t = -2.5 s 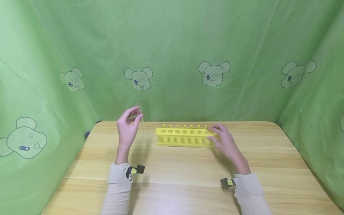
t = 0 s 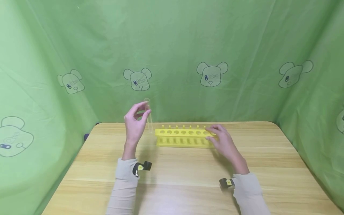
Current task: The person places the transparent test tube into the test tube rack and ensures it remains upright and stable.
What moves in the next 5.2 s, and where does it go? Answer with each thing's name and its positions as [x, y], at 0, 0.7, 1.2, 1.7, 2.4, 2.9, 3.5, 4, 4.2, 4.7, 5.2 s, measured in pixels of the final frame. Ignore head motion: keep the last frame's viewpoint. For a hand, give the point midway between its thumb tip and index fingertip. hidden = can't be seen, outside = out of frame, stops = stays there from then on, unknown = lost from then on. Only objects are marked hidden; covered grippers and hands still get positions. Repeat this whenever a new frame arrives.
transparent test tube: [149, 115] [151, 115] [154, 115] [156, 115] [158, 115] [162, 115] [165, 115] [168, 115] [170, 115] [173, 115] [175, 115]
left hand: [158, 107] [159, 107] [162, 106] [164, 107] [167, 107] [170, 106] [174, 106] [177, 106] [178, 106] [182, 106] [185, 106]

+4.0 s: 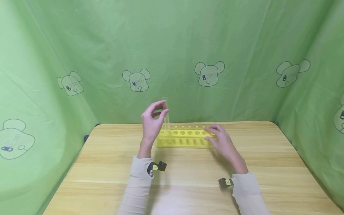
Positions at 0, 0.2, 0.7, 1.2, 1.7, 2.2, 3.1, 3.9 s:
transparent test tube: [167, 115] [168, 115] [171, 115] [174, 115] [174, 116] [175, 117] [179, 117] [183, 118]
left hand: [175, 106] [176, 106] [180, 106] [183, 106] [183, 107] [183, 108] [187, 109] [191, 109]

